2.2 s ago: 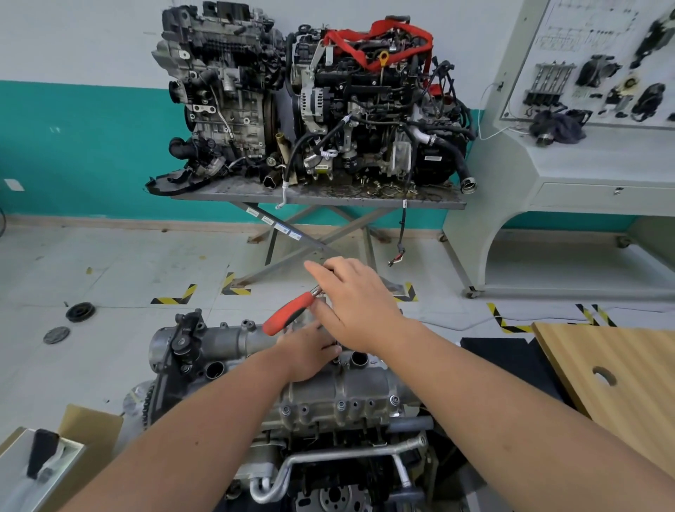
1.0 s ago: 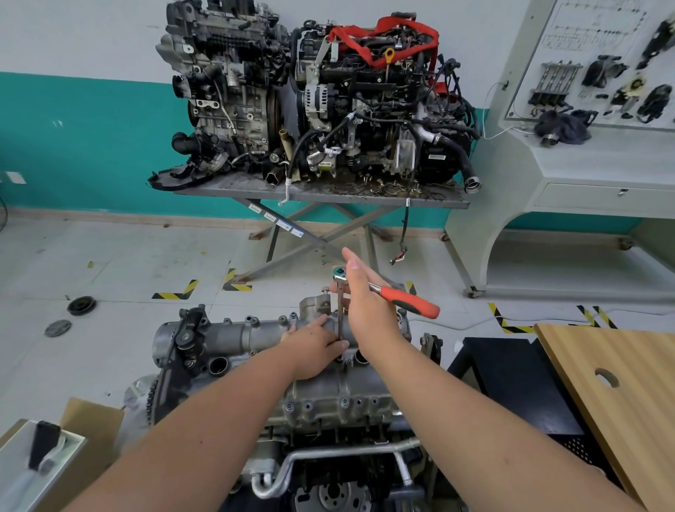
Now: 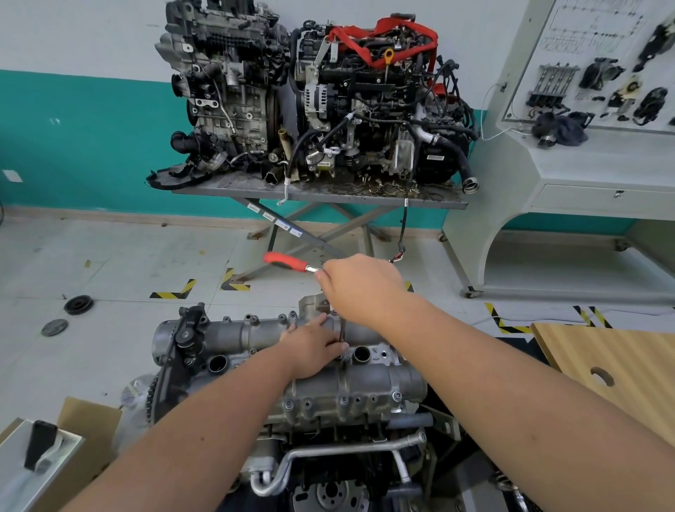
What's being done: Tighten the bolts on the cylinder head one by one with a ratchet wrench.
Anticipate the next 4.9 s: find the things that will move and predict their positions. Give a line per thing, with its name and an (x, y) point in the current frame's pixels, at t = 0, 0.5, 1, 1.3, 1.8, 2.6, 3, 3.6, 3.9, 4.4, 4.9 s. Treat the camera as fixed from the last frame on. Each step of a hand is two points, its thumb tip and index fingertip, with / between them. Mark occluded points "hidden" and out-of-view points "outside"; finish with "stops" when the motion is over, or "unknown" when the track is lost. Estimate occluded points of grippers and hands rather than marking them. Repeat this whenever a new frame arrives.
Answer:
red-handled ratchet wrench: (307, 268) (387, 271) (376, 297) (349, 304) (326, 259) (383, 325) (319, 268) (355, 257) (335, 248) (372, 268) (385, 287)
steel extension bar with socket bit: (343, 330) (343, 320) (339, 339) (342, 330) (347, 318) (350, 319) (351, 319) (345, 332) (339, 320) (335, 326) (338, 330)
left hand: (345, 343)/(337, 354) (318, 300)/(334, 277) (345, 308)/(368, 293) (378, 286)/(370, 294) (348, 251)/(357, 263) (401, 293)/(390, 294) (350, 262)/(362, 270) (350, 282)/(351, 290) (337, 263)/(339, 266) (362, 272)/(363, 278) (383, 292)/(369, 285)
right hand: (323, 267)/(335, 279) (360, 252)/(331, 270) (343, 312)/(331, 306) (339, 340)/(343, 350) (334, 339)/(343, 353) (343, 346)/(342, 342) (335, 342)/(347, 359) (330, 344)/(345, 363) (330, 342)/(348, 360) stops

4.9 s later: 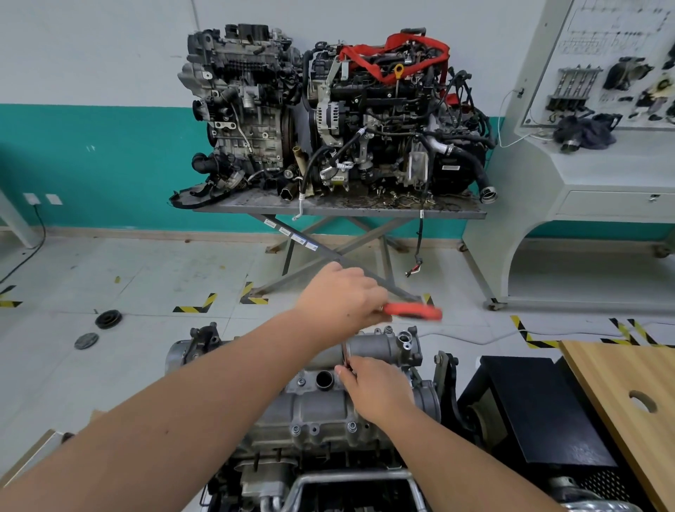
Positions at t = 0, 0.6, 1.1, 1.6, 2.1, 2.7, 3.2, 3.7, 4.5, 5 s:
red-handled ratchet wrench: (391, 308) (306, 310) (310, 286) (325, 283) (340, 289) (296, 306) (308, 297) (387, 286) (291, 312) (384, 295)
steel extension bar with socket bit: (345, 353) (345, 334) (346, 343) (350, 353) (356, 359) (347, 360) (350, 358) (353, 344) (347, 339) (344, 336)
left hand: (389, 314)/(374, 306) (320, 279)/(345, 274) (320, 276)/(345, 296) (338, 274)/(369, 296) (350, 281)/(374, 316) (322, 294)/(327, 294) (326, 287)/(339, 285) (348, 369)/(349, 358) (346, 362)/(347, 356) (347, 363)/(345, 364)
right hand: (339, 363)/(354, 379) (343, 361)/(357, 380) (367, 330)/(356, 331) (349, 302)/(343, 293) (362, 310)/(360, 310) (328, 298)/(327, 298) (331, 300)/(330, 295) (354, 288)/(342, 289) (304, 300)/(316, 282) (342, 282)/(345, 283)

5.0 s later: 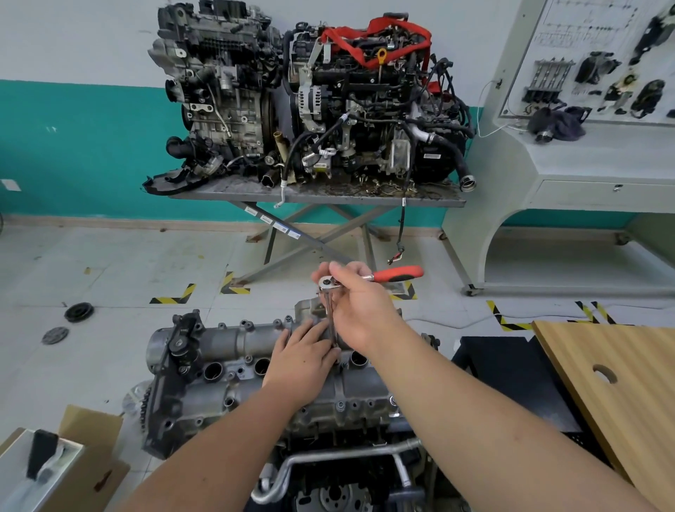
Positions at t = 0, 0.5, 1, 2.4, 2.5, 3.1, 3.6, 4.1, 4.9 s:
red-handled ratchet wrench: (371, 278) (277, 305) (348, 258) (376, 288) (369, 296) (285, 295) (377, 288) (284, 316) (370, 280)
steel extension bar with socket bit: (331, 320) (332, 321) (332, 321) (333, 322) (333, 319) (337, 339) (333, 323) stops
left hand: (334, 347)/(332, 348) (332, 345)/(333, 332) (334, 347)/(331, 351) (335, 346)/(331, 345) (334, 346)/(333, 342) (335, 346)/(333, 347) (335, 347)/(331, 346) (330, 343)/(332, 330) (334, 347)/(330, 348)
right hand: (329, 265)/(333, 266) (301, 296)/(292, 270) (320, 269)/(321, 267) (339, 263)/(329, 254) (328, 270)/(318, 255) (300, 281)/(311, 278) (339, 267)/(330, 266) (307, 299)/(302, 272) (332, 266)/(336, 244)

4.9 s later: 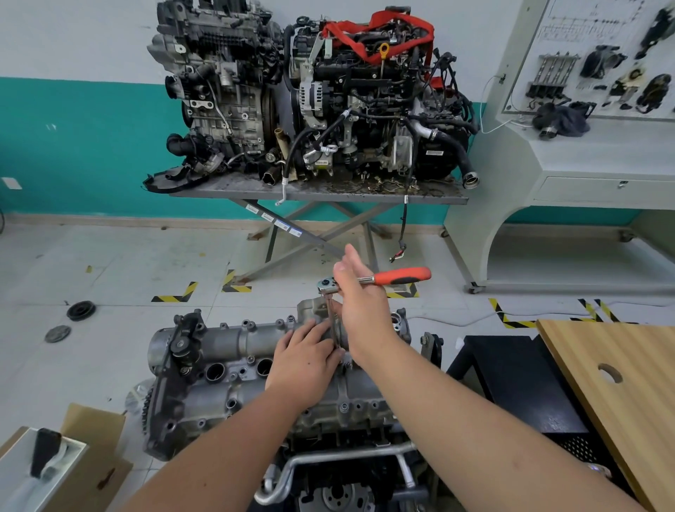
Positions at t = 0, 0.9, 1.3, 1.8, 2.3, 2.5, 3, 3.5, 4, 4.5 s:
red-handled ratchet wrench: (374, 280) (347, 259) (374, 283) (289, 317) (329, 259) (360, 267) (298, 333) (273, 309) (288, 285) (370, 279)
steel extension bar with socket bit: (333, 324) (347, 329) (334, 328) (334, 327) (335, 327) (327, 306) (330, 315) (334, 324) (337, 332) (331, 324)
left hand: (337, 347)/(334, 348) (340, 350)/(336, 351) (339, 348)/(335, 340) (337, 345)/(337, 342) (339, 348)/(333, 351) (336, 345)/(337, 331) (324, 349)/(321, 321) (335, 346)/(329, 355) (339, 348)/(332, 354) (338, 347)/(333, 345)
right hand: (336, 265)/(340, 243) (329, 270)/(328, 275) (339, 266)/(328, 264) (307, 298)/(310, 293) (309, 267)/(310, 273) (328, 257)/(335, 264) (302, 309)/(291, 298) (291, 300)/(284, 278) (297, 293)/(307, 300) (329, 267)/(327, 259)

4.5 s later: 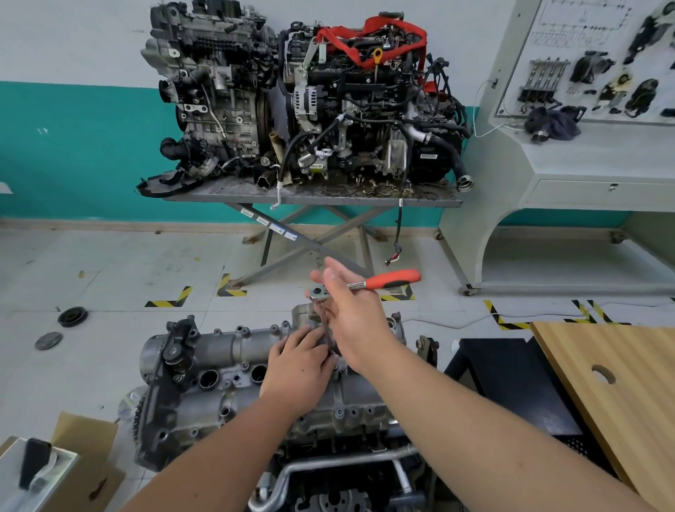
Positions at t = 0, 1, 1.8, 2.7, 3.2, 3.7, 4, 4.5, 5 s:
red-handled ratchet wrench: (365, 284) (277, 291) (310, 265) (343, 262) (384, 259) (443, 290) (609, 345) outside outside
steel extension bar with socket bit: (326, 329) (332, 337) (335, 333) (343, 328) (347, 294) (392, 257) (556, 287) outside outside
left hand: (333, 352)/(329, 350) (332, 353)/(328, 355) (333, 353)/(329, 358) (338, 356)/(335, 355) (354, 296)/(346, 318) (401, 259)/(385, 280) (553, 286)/(548, 309) outside outside
right hand: (324, 272)/(321, 265) (290, 282)/(299, 298) (326, 270)/(320, 287) (337, 275)/(337, 280) (362, 258)/(360, 262) (433, 249)/(415, 268) (586, 290)/(575, 289) outside outside

